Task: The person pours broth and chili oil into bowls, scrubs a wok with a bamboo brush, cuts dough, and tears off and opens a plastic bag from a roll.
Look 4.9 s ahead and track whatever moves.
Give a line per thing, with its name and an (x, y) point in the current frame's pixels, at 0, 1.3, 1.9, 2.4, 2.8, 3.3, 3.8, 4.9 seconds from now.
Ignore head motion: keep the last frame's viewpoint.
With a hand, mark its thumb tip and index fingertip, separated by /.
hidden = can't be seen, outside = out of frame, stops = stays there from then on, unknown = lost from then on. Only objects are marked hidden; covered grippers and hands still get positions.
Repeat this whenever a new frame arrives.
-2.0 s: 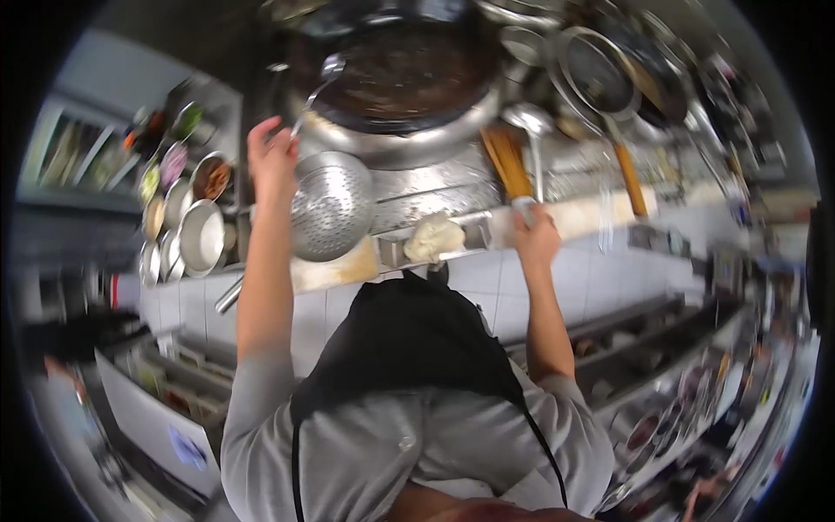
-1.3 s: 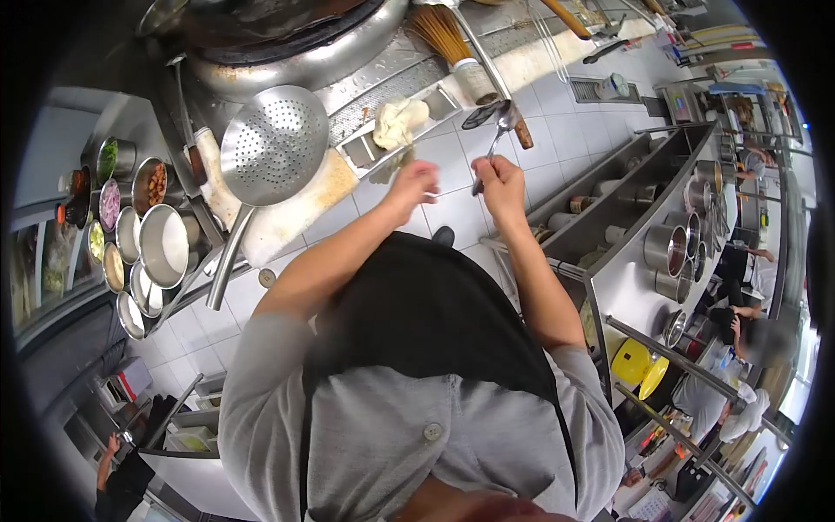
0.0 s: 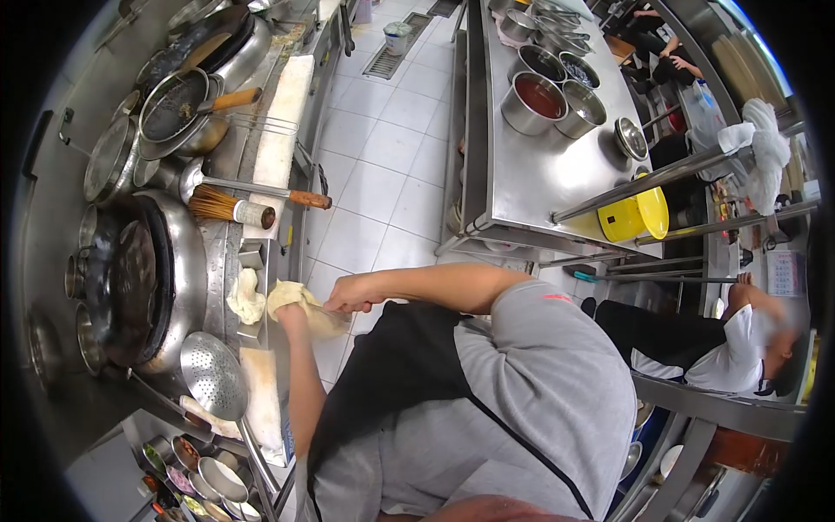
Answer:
small metal spoon: hidden (285, 281) (267, 308) (177, 466) hidden hidden hidden hidden
pale yellow wiping cloth: (305, 308) (288, 315) (268, 370) (268, 370) (268, 370) (268, 370) (290, 352) (296, 347)
left hand: (291, 292)/(292, 286) (303, 300)/(302, 294) (292, 337)/(290, 331) (195, 477)/(198, 475) (184, 469)/(182, 469) (169, 462)/(160, 460) (277, 353)/(286, 345) (287, 326)/(305, 321)
right hand: (326, 307)/(340, 318) (298, 286)/(301, 290) (252, 295)/(256, 299) (269, 339)/(269, 337) (341, 309)/(342, 310) (283, 308)/(287, 286) (287, 326)/(288, 325) (317, 365)/(312, 357)

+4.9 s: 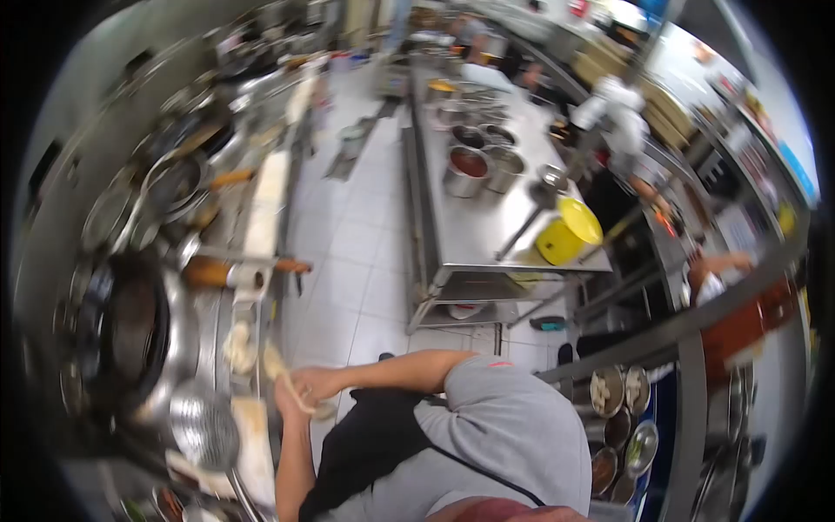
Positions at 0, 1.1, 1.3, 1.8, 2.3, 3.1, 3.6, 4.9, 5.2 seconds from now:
pale yellow wiping cloth: (287, 382) (290, 375) (288, 384) (262, 362) (262, 362) (262, 362) hidden hidden hidden
long metal ladle with wooden handle: (241, 257) (241, 257) (241, 257) (241, 257) (241, 257) (224, 238) (114, 177) (139, 343) (146, 332)
left hand: (277, 375)/(294, 370) (283, 366)/(291, 362) (290, 378)/(296, 377) (313, 454)/(314, 456) (305, 415)/(303, 414) (306, 432)/(308, 435) (303, 448)/(297, 449) (280, 377)/(282, 368) (298, 334)/(301, 325)
right hand: (308, 404)/(302, 398) (312, 395)/(311, 389) (302, 384)/(311, 390) (366, 350)/(362, 354) (342, 275)/(334, 293) (276, 259)/(280, 259) (129, 198)/(132, 198) (181, 401)/(162, 387) (249, 315)/(248, 323)

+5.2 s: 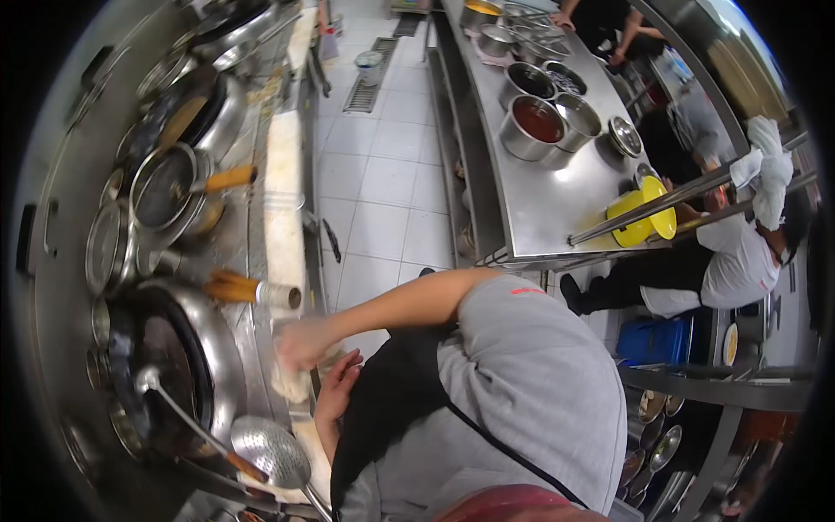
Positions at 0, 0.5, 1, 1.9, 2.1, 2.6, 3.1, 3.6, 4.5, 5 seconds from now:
left hand: (356, 369)/(357, 352) (418, 236)/(418, 232) (407, 215)/(398, 218) (447, 123)/(449, 136) (448, 155)/(446, 165) (448, 178)/(447, 183) (413, 203)/(412, 204) (377, 197)/(374, 193) (380, 115)/(380, 118) (346, 97)/(344, 101)
right hand: (296, 362)/(298, 369) (446, 193)/(445, 213) (491, 175)/(482, 187) (458, 92)/(447, 107) (462, 95)/(451, 116) (480, 159)/(477, 164) (469, 179)/(469, 190) (444, 156)/(442, 168) (407, 105)/(418, 108) (394, 36)/(394, 39)

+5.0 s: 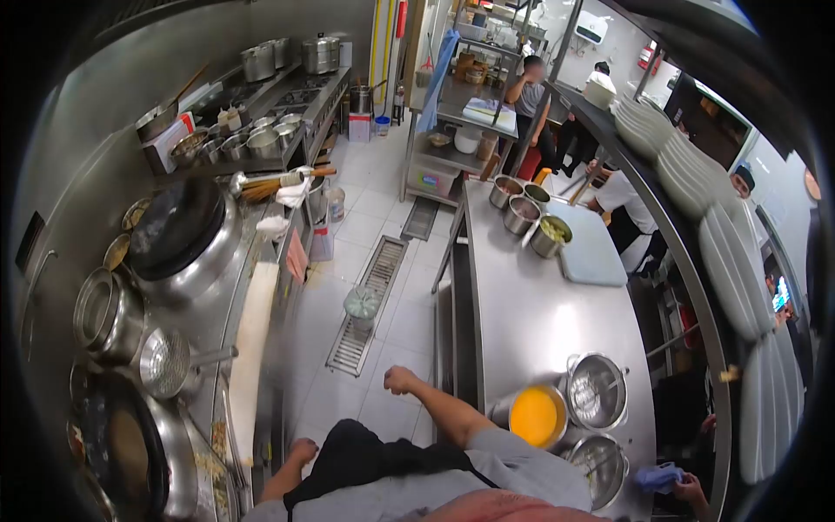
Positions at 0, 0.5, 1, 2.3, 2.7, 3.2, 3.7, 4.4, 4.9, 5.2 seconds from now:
left hand: (319, 450)/(317, 448) (325, 334)/(324, 334) (360, 287)/(360, 291) (369, 130)/(367, 132) (375, 107)/(374, 110) (373, 85)/(375, 87) (393, 83)/(395, 86) (405, 74)/(406, 77) (421, 62)/(422, 64) (430, 62)/(430, 64)
right hand: (387, 386)/(387, 388) (402, 333)/(405, 342) (413, 246)/(422, 255) (396, 143)/(400, 143) (395, 98)/(397, 99) (400, 101)/(400, 105) (410, 81)/(412, 88) (431, 77)/(433, 79) (432, 70)/(435, 73) (436, 63)/(436, 65)

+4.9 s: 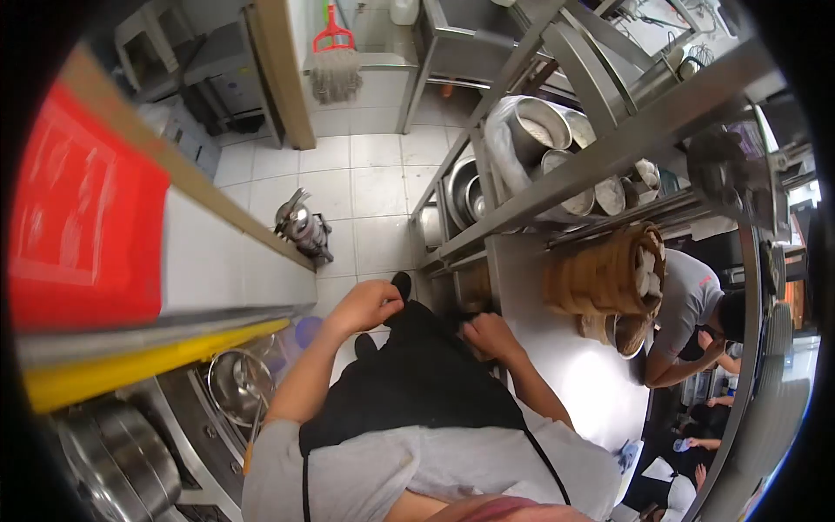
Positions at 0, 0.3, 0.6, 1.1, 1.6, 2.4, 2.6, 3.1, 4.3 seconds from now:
left hand: (400, 306)/(398, 301) (419, 221)/(415, 221) (415, 151)/(418, 152) (422, 53)/(437, 54) (589, 7)/(599, 10) unknown
right hand: (464, 323)/(474, 329) (452, 227)/(455, 233) (445, 163)/(441, 165) (449, 134)/(446, 152) (480, 137)/(475, 152) (528, 136)/(524, 146) (532, 139)/(528, 148) (461, 154)/(458, 161) (400, 140)/(397, 143)

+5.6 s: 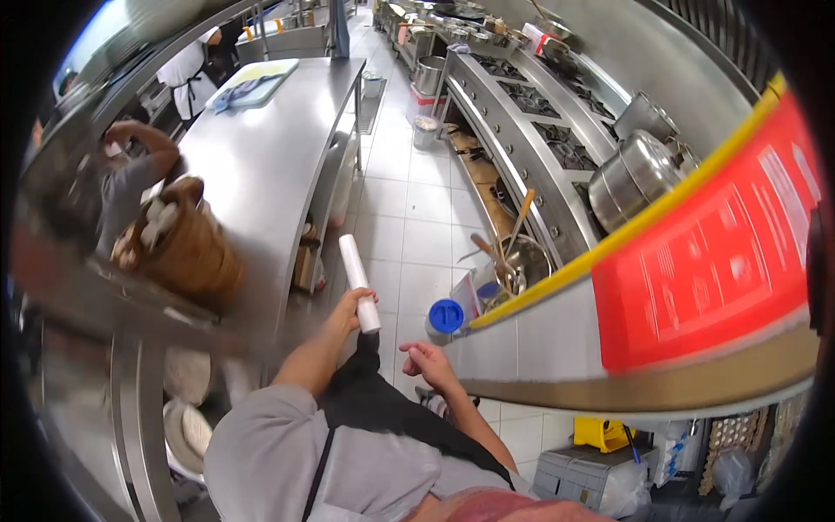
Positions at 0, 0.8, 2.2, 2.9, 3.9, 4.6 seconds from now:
roll of clear plastic bags: (359, 283) (397, 140) (389, 31) (360, 16) outside outside
left hand: (371, 292)/(372, 289) (404, 138)/(402, 144) (387, 29)/(389, 33) (353, 11)/(359, 15) outside outside
right hand: (410, 352)/(406, 362) (402, 156)/(404, 151) (398, 31)/(396, 32) (373, 13)/(369, 19) outside/(367, 1) outside

